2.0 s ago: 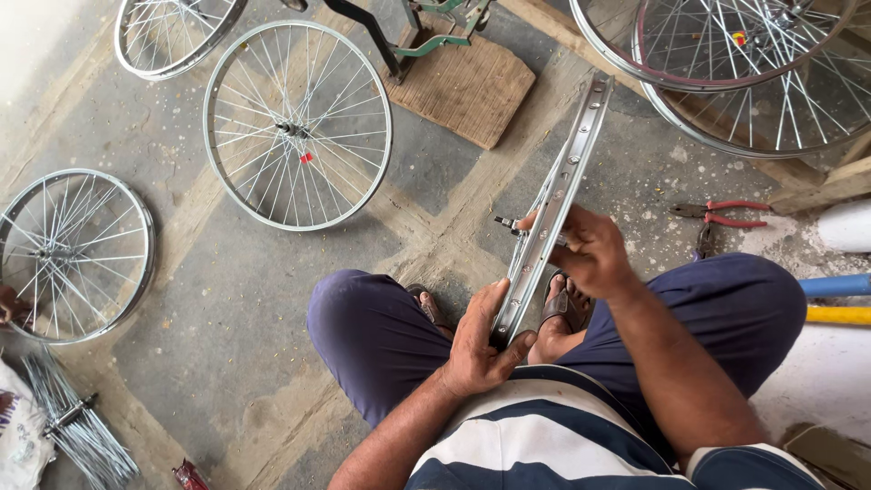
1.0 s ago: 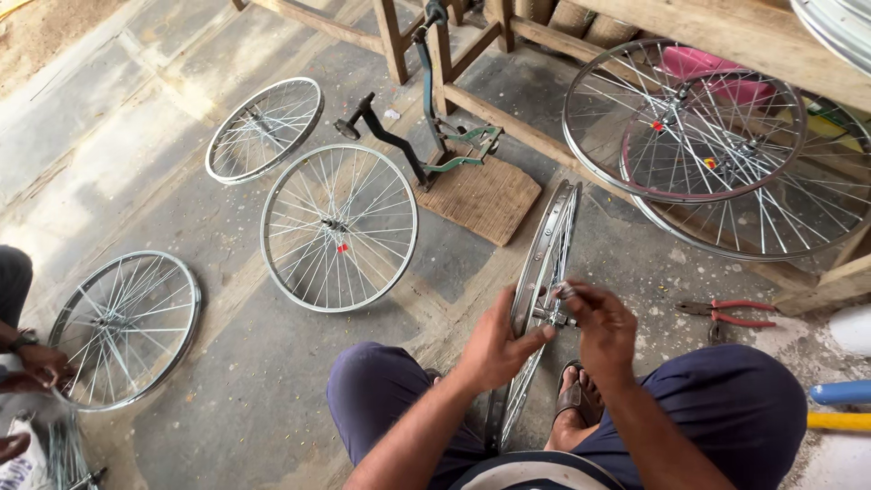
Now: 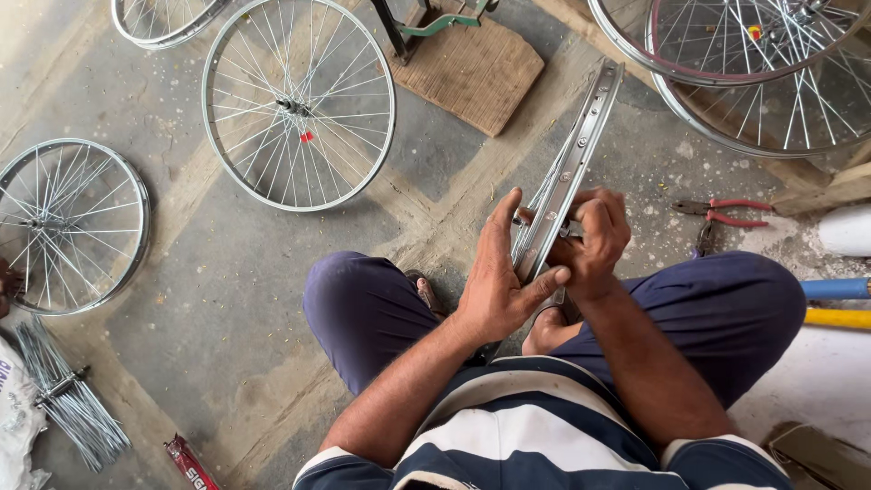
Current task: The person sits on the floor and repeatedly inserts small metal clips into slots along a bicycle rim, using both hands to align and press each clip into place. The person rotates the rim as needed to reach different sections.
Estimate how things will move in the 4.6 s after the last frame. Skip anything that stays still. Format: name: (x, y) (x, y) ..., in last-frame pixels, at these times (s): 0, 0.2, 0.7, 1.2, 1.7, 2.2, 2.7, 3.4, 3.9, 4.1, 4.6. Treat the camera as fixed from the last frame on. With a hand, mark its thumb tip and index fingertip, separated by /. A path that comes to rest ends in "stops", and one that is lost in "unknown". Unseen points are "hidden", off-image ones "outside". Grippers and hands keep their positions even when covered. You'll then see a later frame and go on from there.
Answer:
left hand: (568, 280)/(513, 193) (566, 279)/(510, 192) (554, 272)/(503, 192) (526, 310)/(514, 238) (549, 269)/(520, 181) (548, 265)/(503, 180) (558, 274)/(505, 185) (560, 274)/(508, 185) (555, 260)/(515, 173) (561, 235)/(538, 166) (532, 191)/(560, 194)
right hand: (534, 226)/(561, 216) (548, 225)/(557, 215) (537, 227)/(528, 197) (553, 189)/(541, 184) (550, 222)/(556, 202) (539, 208)/(525, 197) (545, 231)/(527, 198) (553, 216)/(540, 200) (532, 217)/(549, 194) (530, 210)/(558, 185) (547, 214)/(554, 179)

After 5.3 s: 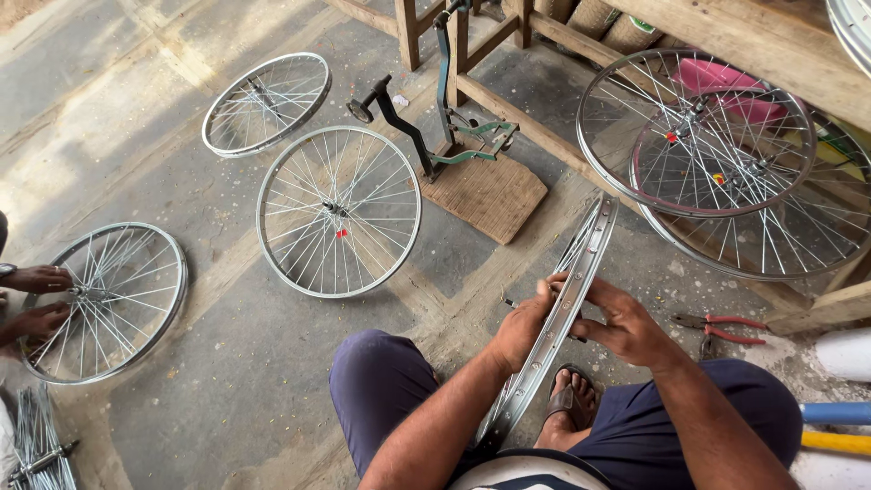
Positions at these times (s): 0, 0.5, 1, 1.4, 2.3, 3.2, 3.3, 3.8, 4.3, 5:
left hand: (543, 285)/(575, 316) (505, 279)/(574, 292) (521, 273)/(564, 287) (545, 312)/(573, 318) (508, 352)/(517, 328) (550, 385)/(518, 295) (545, 387)/(517, 294) (564, 382)/(517, 298) (576, 400)/(527, 301) (562, 378)/(535, 303)
right hand: (571, 327)/(556, 288) (550, 315)/(558, 285) (534, 299)/(562, 296) (568, 337)/(559, 295) (560, 332)/(570, 311) (566, 320)/(543, 307) (561, 336)/(539, 309) (539, 334)/(552, 314) (579, 345)/(556, 316) (525, 328)/(529, 304)

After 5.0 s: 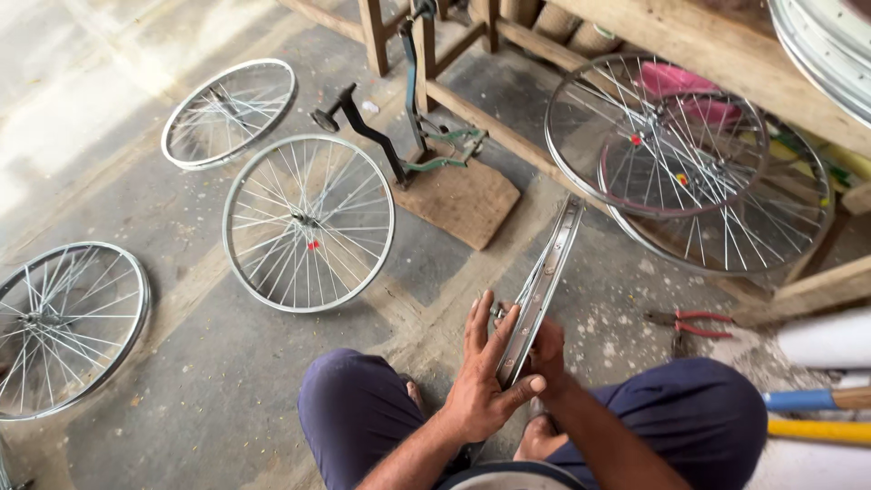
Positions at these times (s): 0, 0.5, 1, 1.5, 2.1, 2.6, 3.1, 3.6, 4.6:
left hand: (540, 384)/(511, 309) (537, 381)/(502, 304) (548, 392)/(519, 312) (550, 391)/(518, 307) (509, 396)/(494, 319) (540, 372)/(487, 287) (543, 374)/(489, 292) (537, 371)/(484, 291) (552, 376)/(498, 293)
right hand: (502, 333)/(506, 309) (512, 328)/(525, 310) (543, 340)/(527, 315) (526, 343)/(537, 312) (541, 346)/(555, 324) (535, 322)/(517, 308) (518, 334)/(526, 314) (525, 330)/(523, 309) (499, 315)/(540, 326)

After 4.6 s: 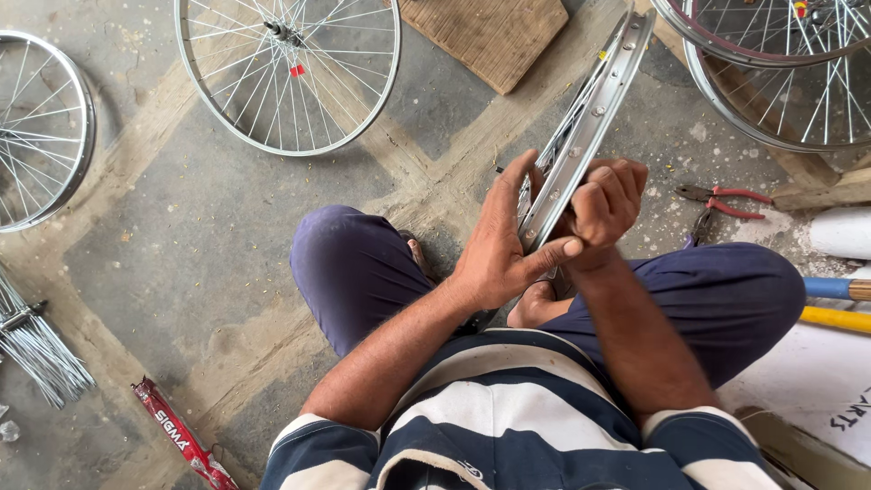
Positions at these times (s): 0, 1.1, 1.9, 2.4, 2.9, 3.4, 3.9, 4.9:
left hand: (577, 254)/(527, 153) (568, 258)/(515, 158) (559, 262)/(502, 168) (564, 264)/(505, 158) (561, 260)/(502, 159) (559, 261)/(499, 162) (570, 267)/(511, 163) (535, 252)/(527, 168)
right hand: (524, 180)/(570, 196) (528, 198)/(529, 169) (536, 219)/(533, 185) (529, 192)/(560, 201) (547, 195)/(549, 182) (550, 203)/(532, 170) (520, 199)/(568, 202) (587, 186)/(588, 167)

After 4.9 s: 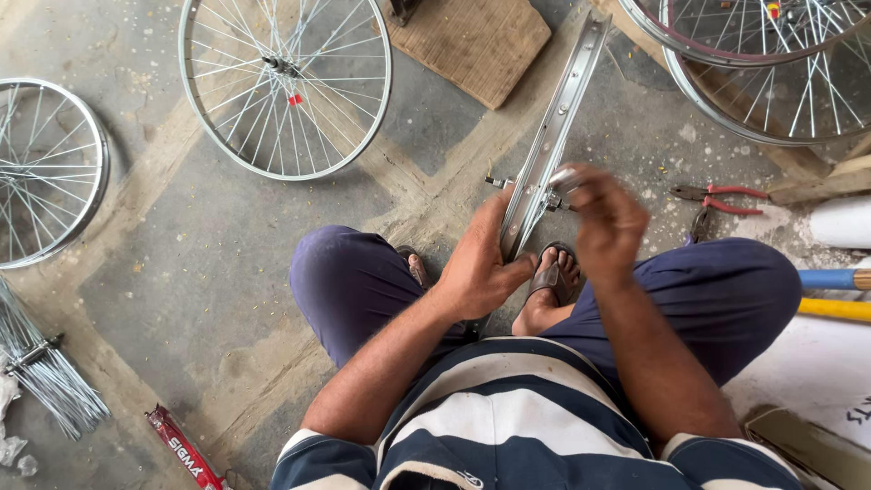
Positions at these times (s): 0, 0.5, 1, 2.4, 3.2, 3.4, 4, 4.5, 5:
small metal spoke wrench: (563, 180) (555, 190) (549, 198) hidden hidden hidden (573, 210) hidden hidden
left hand: (532, 259)/(518, 177) (553, 264)/(500, 173) (544, 246)/(510, 169) (552, 254)/(526, 177) (560, 267)/(510, 176) stops
right hand: (579, 191)/(578, 173) (547, 211)/(532, 177) (527, 210)/(532, 184) (554, 210)/(529, 186) (557, 202)/(538, 191) (558, 214)/(533, 188) (543, 205)/(548, 193) (535, 210)/(538, 189) (551, 209)/(546, 193)

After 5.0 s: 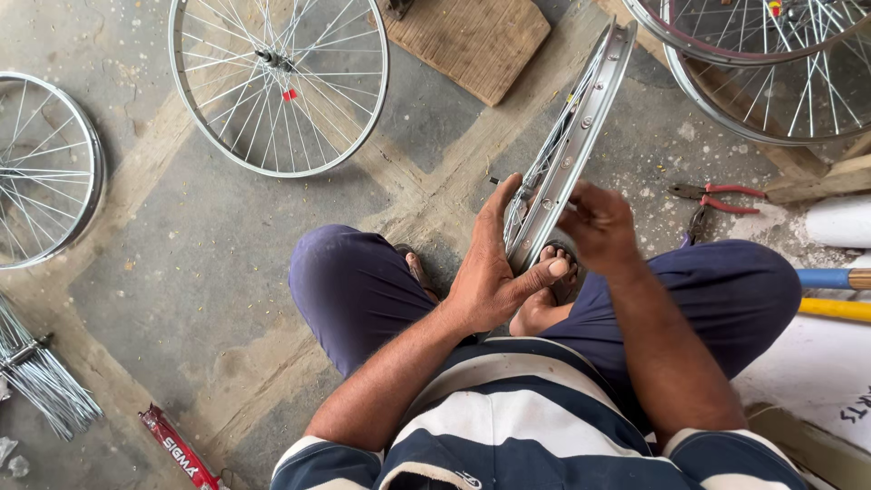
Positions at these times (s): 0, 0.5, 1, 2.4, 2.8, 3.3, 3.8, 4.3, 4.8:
left hand: (561, 270)/(508, 179) (561, 272)/(510, 181) (558, 273)/(515, 181) (544, 253)/(523, 156) (552, 255)/(503, 162) (500, 192)/(521, 162) (554, 169)/(583, 180) (517, 169)/(558, 177) (553, 183)/(581, 191)
right hand: (550, 209)/(545, 192) (525, 212)/(565, 194) (560, 204)/(535, 182) (559, 175)/(552, 163) (558, 193)/(549, 155) (525, 176)/(569, 177) (570, 204)/(567, 161) (525, 190)/(568, 195) (560, 215)/(549, 161)

